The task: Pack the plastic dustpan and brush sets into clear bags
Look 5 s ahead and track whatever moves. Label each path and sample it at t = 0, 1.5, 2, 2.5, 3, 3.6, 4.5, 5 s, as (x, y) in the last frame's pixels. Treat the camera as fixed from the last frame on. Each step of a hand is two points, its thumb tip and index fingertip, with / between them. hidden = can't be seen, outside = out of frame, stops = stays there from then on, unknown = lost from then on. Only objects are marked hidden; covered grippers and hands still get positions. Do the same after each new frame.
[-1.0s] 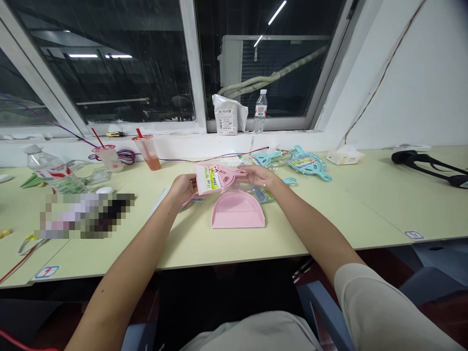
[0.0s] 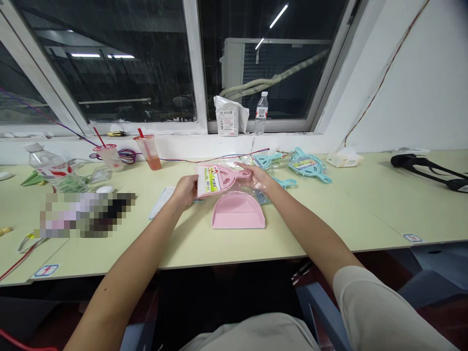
pink dustpan and brush set with label: (219, 179) (221, 183) (222, 184) (222, 183) (219, 179) (221, 179) (223, 163) (218, 166)
clear plastic bag: (240, 177) (236, 182) (235, 181) (233, 183) (229, 179) (224, 179) (220, 165) (215, 168)
left hand: (203, 177)/(207, 175) (207, 178)/(207, 177) (208, 179)/(208, 178) (207, 178)/(208, 178) (200, 170)/(204, 170) (203, 175)/(204, 173) (201, 163)/(203, 170) (209, 169)/(209, 170)
right hand: (240, 167)/(235, 163) (238, 170)/(232, 167) (242, 166)/(233, 164) (238, 172)/(235, 174) (237, 174)/(235, 170) (241, 165)/(248, 178) (240, 166)/(245, 172) (232, 173)/(237, 179)

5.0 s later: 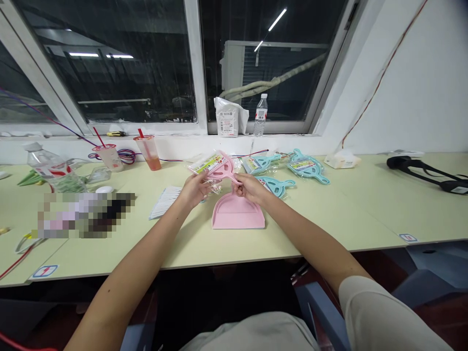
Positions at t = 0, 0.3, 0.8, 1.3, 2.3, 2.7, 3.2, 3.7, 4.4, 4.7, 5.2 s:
pink dustpan and brush set with label: (219, 167) (216, 171) (222, 182) (230, 188) (233, 192) (233, 197) (231, 197) (234, 190) (228, 172) (239, 170) (267, 180)
clear plastic bag: (216, 169) (214, 172) (220, 180) (228, 186) (233, 190) (232, 195) (231, 195) (234, 188) (228, 172) (238, 170) (266, 181)
left hand: (210, 170)/(210, 171) (202, 169)/(203, 172) (205, 175)/(202, 172) (209, 173)/(208, 173) (213, 174)/(209, 181) (219, 184)/(209, 183) (217, 183)/(209, 181) (216, 179)/(208, 179) (209, 171)/(203, 173) (222, 179)/(220, 180) (220, 180)/(218, 173)
right hand: (232, 174)/(237, 179) (230, 176)/(237, 182) (254, 159)/(252, 169) (245, 177)/(245, 172) (242, 177)/(252, 177) (240, 180)/(236, 174) (229, 179)/(230, 183) (243, 171)/(247, 175) (235, 185)/(247, 185) (254, 180)/(254, 182) (280, 181)/(273, 179)

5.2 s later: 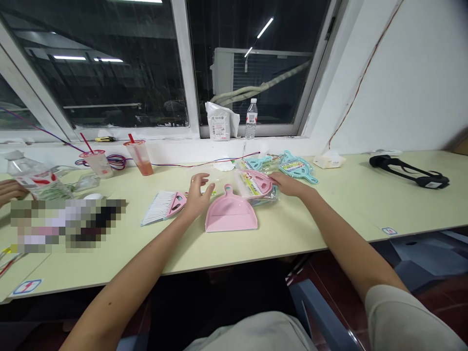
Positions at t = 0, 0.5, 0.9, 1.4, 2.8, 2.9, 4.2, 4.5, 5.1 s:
clear plastic bag: (257, 183) (262, 189) (267, 188) stops
pink dustpan: (231, 214) (231, 214) (231, 214) (229, 215) (233, 206) (233, 207) (239, 194) stops
pink brush with white bristles: (169, 205) (169, 205) (158, 204) (174, 201) (229, 197) (228, 198) (233, 189) stops
yellow-green printed label card: (214, 193) (214, 193) (214, 193) (214, 193) (214, 193) (214, 193) (195, 193) (197, 190) (226, 190)
left hand: (212, 184)/(210, 176) (206, 183)/(206, 180) (200, 196)/(201, 192) (196, 195)/(194, 198) (223, 181)/(223, 189) (223, 183)/(222, 190) (185, 192)/(184, 191) (184, 184)/(184, 185) (214, 177)/(211, 179)
right hand: (271, 182)/(265, 181) (275, 183)/(270, 181) (276, 176)/(268, 168) (238, 200)/(236, 200) (232, 185)/(230, 182) (231, 184)/(230, 186) (240, 180)/(242, 180) (239, 181)/(241, 182) (236, 187)/(240, 185)

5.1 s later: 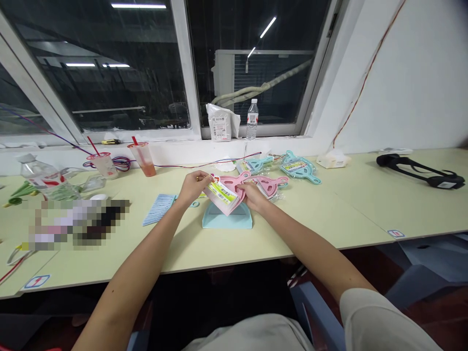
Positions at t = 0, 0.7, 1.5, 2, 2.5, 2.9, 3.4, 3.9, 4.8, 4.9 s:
pink dustpan: (228, 193) (227, 195) (222, 185) (191, 172) (192, 177) (192, 178) (201, 181) (204, 182) (218, 184) (219, 184)
pink brush with white bristles: (230, 189) (229, 192) (223, 183) (193, 171) (194, 176) (194, 176) (203, 180) (206, 181) (220, 183) (221, 183)
yellow-green printed label card: (222, 191) (221, 197) (210, 185) (181, 172) (181, 178) (180, 179) (190, 183) (195, 183) (207, 184) (209, 185)
clear plastic bag: hidden hidden hidden (222, 171) (219, 174) (226, 170) (240, 168) (233, 175) (236, 182) (235, 182)
left hand: (214, 177)/(211, 180) (212, 186)/(209, 182) (206, 183)/(210, 179) (177, 175)/(178, 167) (176, 180)/(178, 174) (177, 179)/(179, 173) (185, 182)/(188, 176) (188, 183)/(192, 178) (198, 184)/(203, 181) (199, 183)/(204, 181)
right hand: (236, 188)/(240, 185) (234, 190)/(235, 186) (229, 183)/(230, 179) (228, 168)/(230, 162) (214, 176)/(217, 172) (229, 165)/(233, 162) (253, 172)/(254, 161) (245, 179)/(244, 170) (243, 172)/(239, 174) (241, 174)/(237, 175)

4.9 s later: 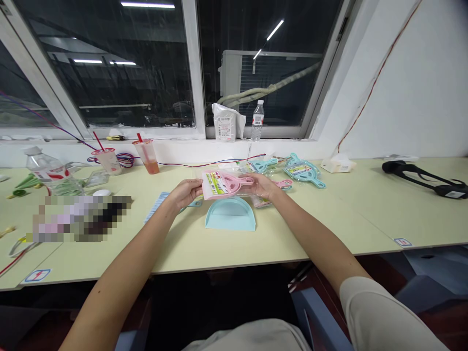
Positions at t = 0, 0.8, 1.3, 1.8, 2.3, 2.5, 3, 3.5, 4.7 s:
pink dustpan: (223, 184) (224, 182) (224, 180) (221, 172) (220, 186) (225, 202) (228, 197) (230, 197) (236, 206)
pink brush with white bristles: (225, 183) (226, 181) (227, 179) (223, 172) (221, 188) (225, 204) (229, 198) (230, 198) (237, 207)
yellow-green printed label card: (216, 184) (217, 182) (218, 181) (214, 171) (214, 181) (223, 193) (225, 190) (227, 190) (226, 199)
clear plastic bag: (239, 182) (234, 183) (224, 182) (219, 173) (219, 185) (224, 200) (227, 196) (228, 195) (234, 206)
left hand: (203, 182)/(208, 181) (205, 179)/(206, 179) (200, 178)/(194, 176) (205, 175)/(202, 173) (200, 181)/(199, 174) (210, 186)/(209, 178) (210, 179)/(210, 181) (211, 177)/(211, 185) (223, 189)/(218, 188)
right hand: (245, 175)/(242, 175) (245, 166)/(242, 174) (246, 167)/(251, 175) (240, 174)/(242, 176) (246, 168)/(246, 170) (242, 181)/(239, 174) (240, 178)/(243, 177) (241, 179)/(244, 177) (227, 189)/(224, 192)

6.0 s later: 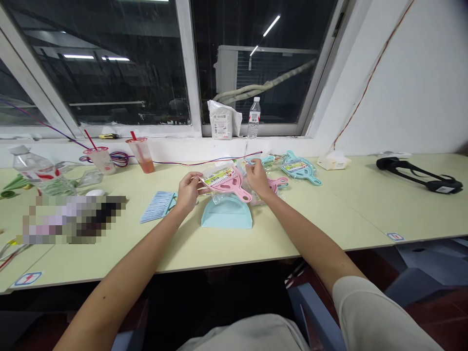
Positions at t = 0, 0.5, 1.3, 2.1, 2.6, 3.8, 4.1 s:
pink dustpan: (226, 182) (222, 173) (215, 189) (213, 193) (211, 195) (260, 184) (262, 185)
pink brush with white bristles: (227, 183) (223, 173) (217, 188) (215, 192) (214, 194) (261, 183) (263, 184)
yellow-green printed label card: (220, 177) (213, 171) (208, 192) (205, 197) (203, 198) (251, 187) (253, 188)
clear plastic bag: (224, 182) (219, 173) (212, 191) (210, 195) (208, 197) (257, 185) (259, 186)
right hand: (247, 165)/(249, 162) (235, 181)/(236, 178) (235, 185)/(228, 180) (231, 188)/(225, 184) (229, 189)/(223, 185) (275, 180)/(269, 178) (279, 182)/(271, 179)

